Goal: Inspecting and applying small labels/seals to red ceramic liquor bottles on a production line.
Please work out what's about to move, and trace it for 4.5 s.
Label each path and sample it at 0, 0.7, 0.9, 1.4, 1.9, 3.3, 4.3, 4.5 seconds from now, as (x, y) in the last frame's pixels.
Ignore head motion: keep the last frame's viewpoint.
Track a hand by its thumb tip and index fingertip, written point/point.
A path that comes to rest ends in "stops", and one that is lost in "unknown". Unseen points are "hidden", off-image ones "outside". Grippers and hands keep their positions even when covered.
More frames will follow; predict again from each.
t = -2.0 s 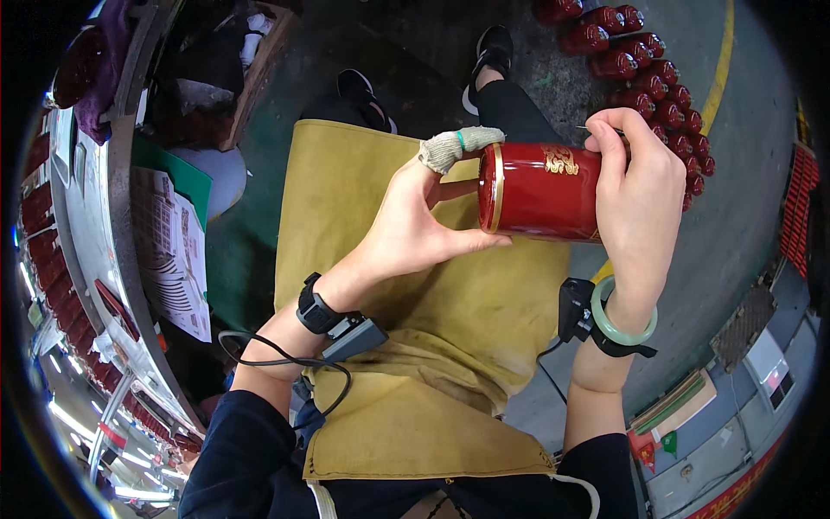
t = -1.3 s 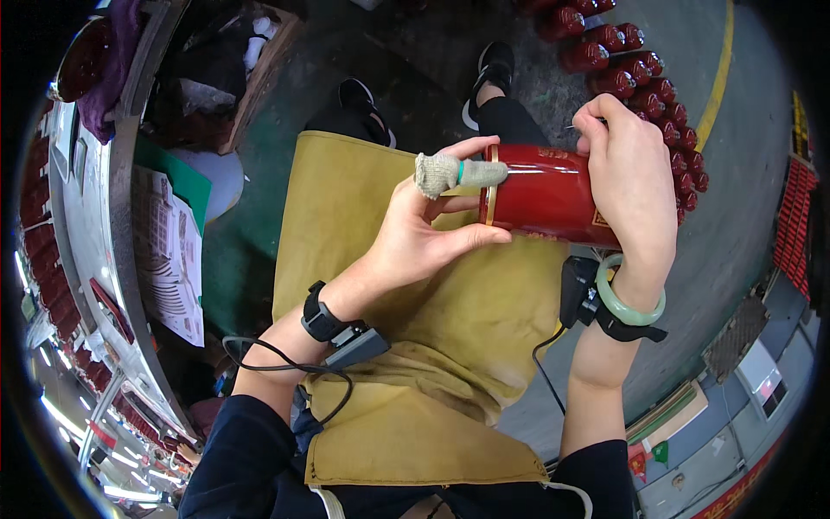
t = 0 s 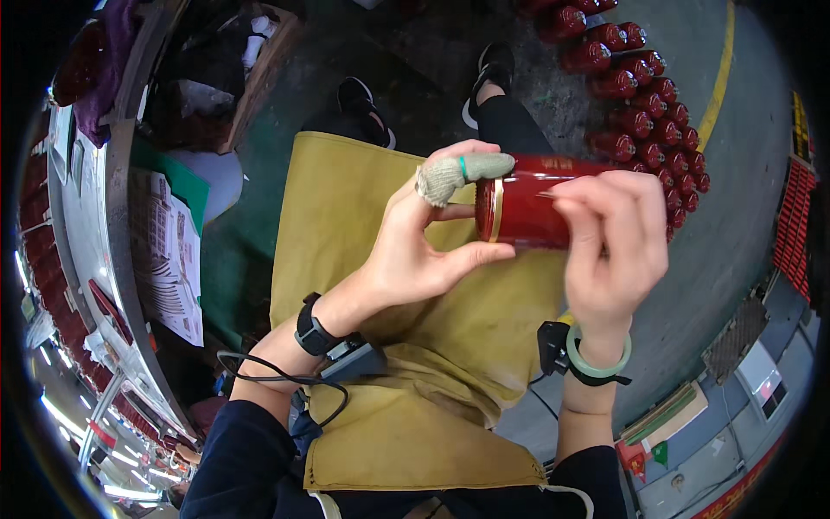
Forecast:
red ceramic liquor bottle: (558, 202) (554, 175) (554, 166) (551, 175) (547, 222) (554, 197) (559, 156) (560, 165)
thin needle-like pick: (545, 193) (562, 121) (557, 110) (561, 117) (497, 229) hidden hidden hidden
left hand: (508, 254)/(500, 160) (487, 226)/(481, 140) (488, 220)/(483, 140) (491, 227)/(487, 144) (486, 280)/(483, 179) (483, 238)/(477, 149) (491, 199)/(489, 107) (487, 211)/(487, 116)
right hand: (556, 201)/(568, 189) (585, 114)/(587, 121) (577, 97)/(580, 102) (585, 105)/(581, 109) (510, 235)/(521, 217) (675, 216)/(662, 208) (663, 185)/(644, 183) (667, 195)/(650, 191)

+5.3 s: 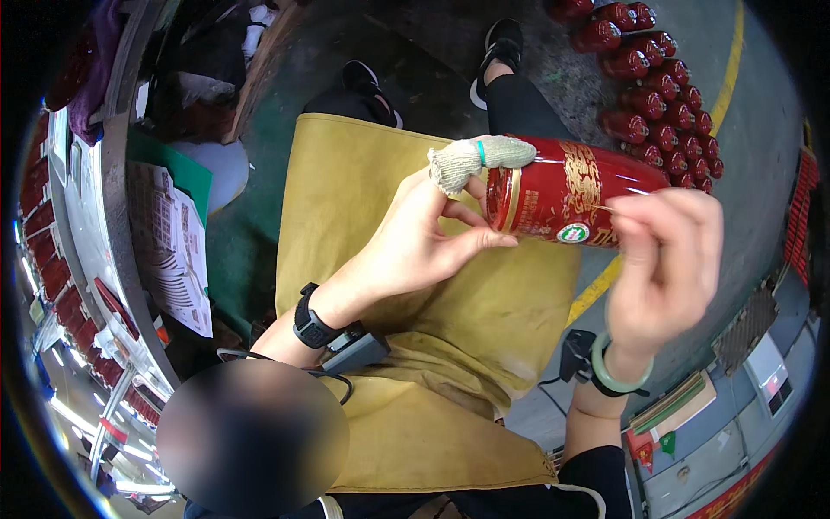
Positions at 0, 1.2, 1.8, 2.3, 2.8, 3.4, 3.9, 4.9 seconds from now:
red ceramic liquor bottle: (577, 192) (572, 184) (579, 172) (580, 148) (581, 129) (573, 147) (575, 168) (577, 204)
thin needle-like pick: (602, 208) (519, 186) hidden hidden hidden (695, 172) (512, 179) hidden
left hand: (501, 243)/(510, 154) (510, 233)/(505, 145) (507, 219)/(496, 115) (501, 189)/(492, 100) (509, 162)/(495, 74) (516, 209)/(502, 109) unknown
right hand: (614, 215)/(629, 203) (539, 195)/(549, 175) (687, 159)/(676, 155) (691, 142)/(672, 132) (689, 139)/(670, 130) (711, 178)/(699, 168) (527, 186)/(536, 164) (686, 216)/(676, 209)

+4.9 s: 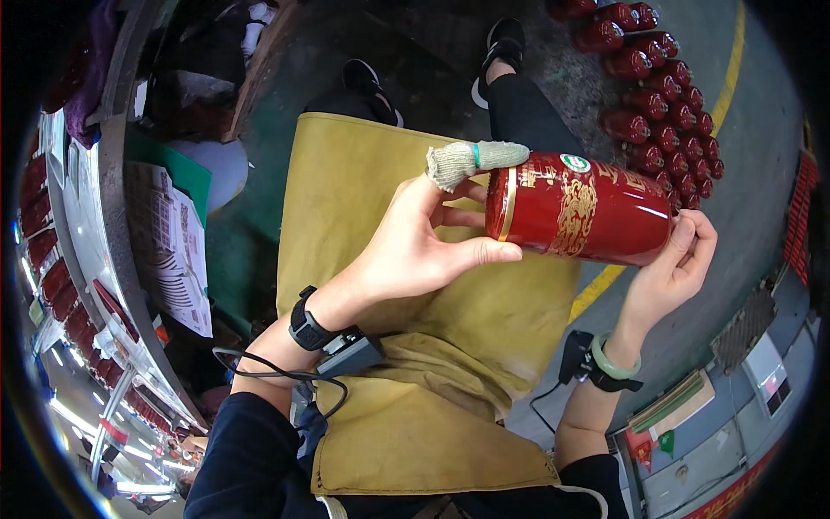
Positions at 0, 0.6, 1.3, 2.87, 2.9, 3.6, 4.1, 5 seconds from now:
red ceramic liquor bottle: (581, 208) (584, 200) (590, 179) (643, 218) (642, 217) (655, 219) stops
red ceramic liquor bottle: hidden hidden hidden outside outside outside (581, 52) (595, 266)
left hand: (510, 262)/(508, 156) (517, 244)/(519, 180) (514, 217)/(519, 113) (373, 19)/(363, 14) (372, 20)/(361, 14) outside (552, 92)/(535, 59) (540, 336)/(587, 208)
right hand: (689, 220)/(679, 213) (688, 223)/(680, 215) (700, 230)/(689, 220) (652, 221)/(650, 219) (651, 222)/(650, 218) (647, 224)/(642, 227) (694, 174)/(680, 178) (654, 258)/(644, 268)

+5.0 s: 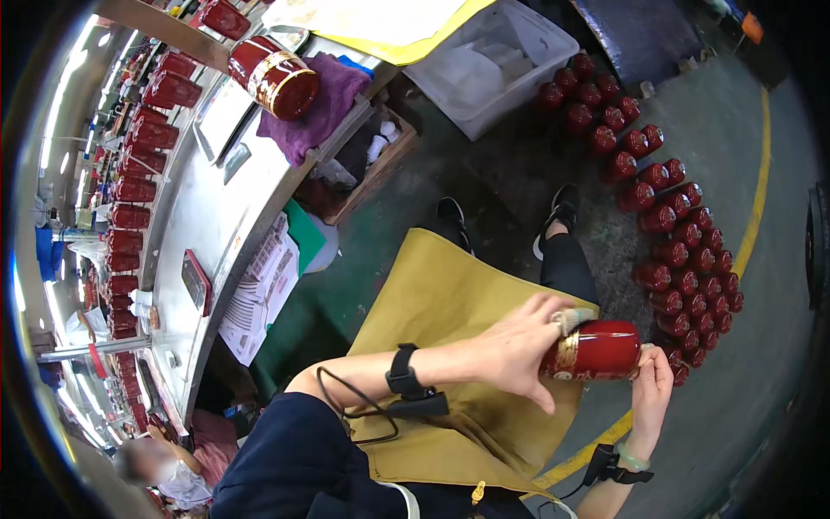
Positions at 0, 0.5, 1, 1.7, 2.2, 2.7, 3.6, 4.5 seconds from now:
red ceramic liquor bottle: (591, 350) (587, 339) (588, 337) (588, 332) (588, 327) (583, 320) (578, 330) (575, 321)
left hand: (549, 403)/(588, 313) (538, 361)/(550, 301) (542, 359)/(553, 301) (533, 363)/(544, 293) (534, 357)/(547, 290) (534, 342)/(543, 279) (525, 353)/(532, 294) (536, 352)/(542, 290)
right hand: (644, 357)/(636, 367) (655, 350)/(646, 353) (657, 347)/(648, 339) (662, 341)/(652, 343) (668, 338)/(656, 340) (667, 334)/(653, 335) (661, 344)/(649, 345) (554, 327)/(559, 314)

